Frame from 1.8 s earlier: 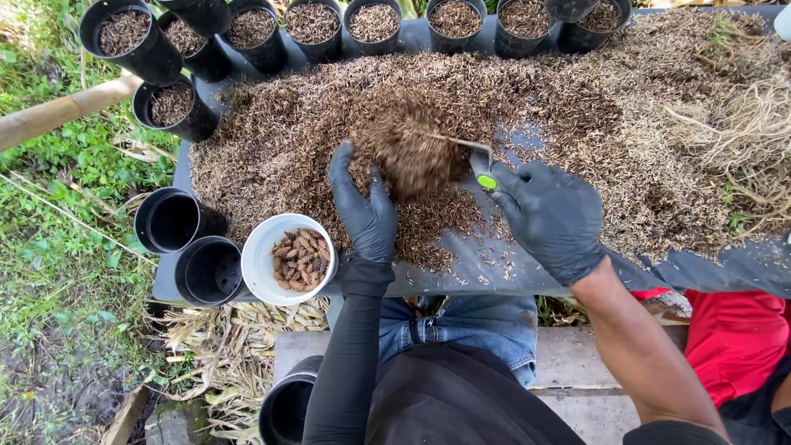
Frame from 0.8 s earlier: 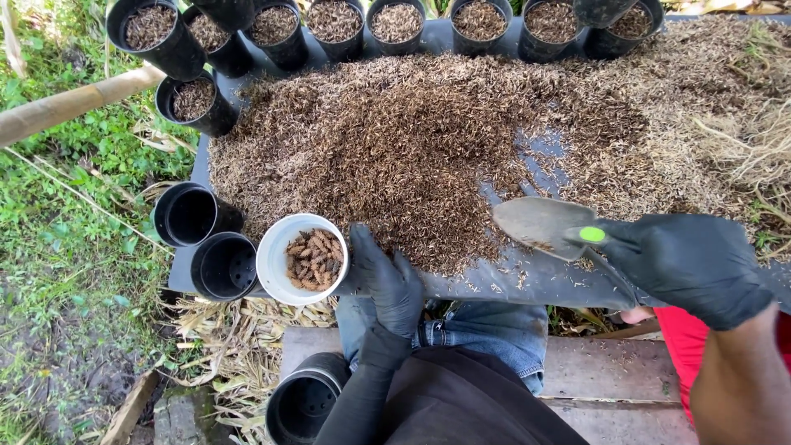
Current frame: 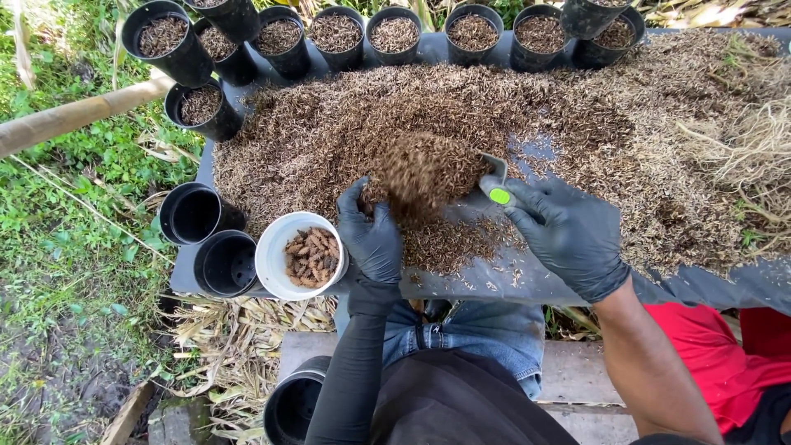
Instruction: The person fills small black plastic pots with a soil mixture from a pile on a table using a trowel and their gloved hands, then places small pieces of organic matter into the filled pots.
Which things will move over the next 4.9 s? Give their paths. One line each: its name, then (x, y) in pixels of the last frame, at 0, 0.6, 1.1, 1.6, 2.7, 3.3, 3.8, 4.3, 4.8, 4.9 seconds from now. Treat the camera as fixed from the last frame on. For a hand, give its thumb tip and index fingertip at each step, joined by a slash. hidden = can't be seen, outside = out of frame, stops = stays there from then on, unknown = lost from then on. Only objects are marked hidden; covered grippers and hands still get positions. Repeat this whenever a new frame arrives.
metal trowel with grey and green handle: (492, 177) (551, 214) (449, 192) (488, 178) (510, 187) stops
left hand: (376, 200)/(364, 181) (395, 227)/(359, 198) (407, 180)/(342, 156) (395, 181)/(357, 151) (424, 223)/(370, 191) (419, 199)/(419, 171) (417, 171)/(425, 173) (439, 182)/(423, 198) (242, 267)/(172, 229) (248, 287)/(177, 249)
right hand: (512, 209)/(511, 187) (570, 239)/(568, 215) (467, 209)/(466, 198) (501, 199)/(499, 184) (538, 209)/(548, 201) (523, 214)/(539, 190) stops

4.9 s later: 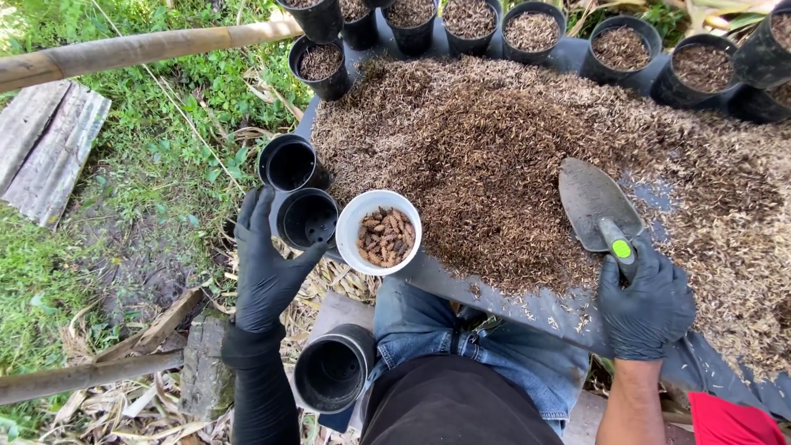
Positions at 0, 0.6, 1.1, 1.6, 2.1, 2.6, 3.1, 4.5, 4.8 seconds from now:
small black plastic pot: (308, 219) (310, 219) (309, 217) (304, 218) (411, 233) (525, 327) (478, 265) (494, 271) (491, 291)
left hand: (322, 247)/(274, 193) (322, 248)/(328, 240) (316, 256)/(331, 239) (316, 250)/(315, 238) (398, 291)/(410, 279) (501, 358)/(527, 350) (460, 298)/(481, 283) (487, 308)/(502, 296) (501, 327)/(496, 314)

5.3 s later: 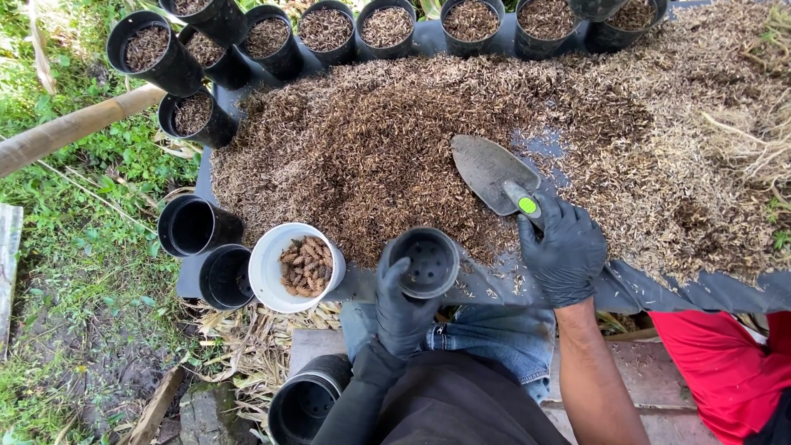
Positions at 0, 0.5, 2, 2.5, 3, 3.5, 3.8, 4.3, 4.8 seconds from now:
metal trowel with grey and green handle: (509, 185) (531, 180) (541, 262) (472, 221) (542, 219) (483, 217) (466, 219) (481, 220) (531, 208)
small black plastic pot: (421, 263) (381, 248) (394, 243) (392, 243) (423, 240) (432, 239) (429, 240) (426, 240) (412, 246)
left hand: (445, 280)/(407, 259) (439, 263)/(377, 251) (414, 237)/(360, 224) (411, 240)/(357, 226) (436, 270)/(391, 229) (443, 266)/(390, 228) (442, 267)/(384, 225) stops
right hand: (524, 219)/(540, 192) (549, 214)/(561, 197) (569, 265)/(561, 255) (480, 227)/(482, 211) (567, 221)/(568, 197) (513, 206)/(509, 188) (501, 209)/(510, 212) (537, 208)/(521, 184) (541, 223)/(579, 225)

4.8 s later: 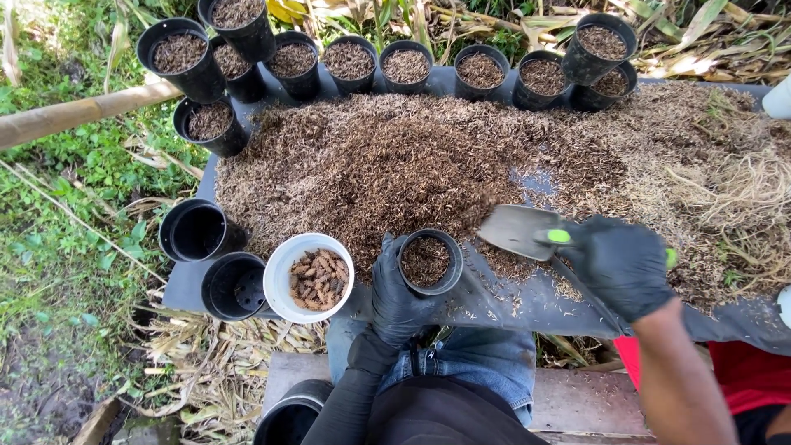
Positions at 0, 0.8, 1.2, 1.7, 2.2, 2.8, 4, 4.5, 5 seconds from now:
metal trowel with grey and green handle: (538, 234) (521, 250) (511, 239) (490, 254) (497, 250) (514, 225) stops
left hand: (449, 284)/(400, 239) (457, 284)/(410, 239) (455, 288)/(398, 238) (458, 284)/(400, 235) (454, 287)/(424, 271) (460, 298)/(420, 243) (459, 296)/(410, 243) (427, 307)/(431, 292) (288, 277)/(290, 264)
right hand: (548, 247)/(579, 252) (547, 265)/(550, 237) (541, 236)/(567, 241) (532, 252)/(533, 237) (543, 252)/(538, 232) (535, 251)/(540, 237) (525, 254)/(541, 240) stops

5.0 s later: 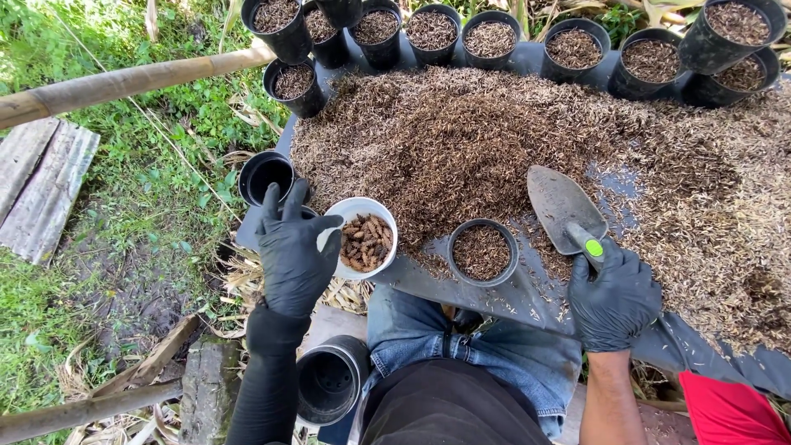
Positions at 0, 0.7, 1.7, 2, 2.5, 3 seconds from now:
small brown rhizome piece: hidden hidden (405, 242) (458, 250) (486, 248) (483, 249)
left hand: (338, 235)/(341, 223) (347, 228)/(348, 218) (407, 249)/(415, 224) (463, 254)/(473, 236) (488, 253)/(485, 236) (482, 254)/(483, 238)

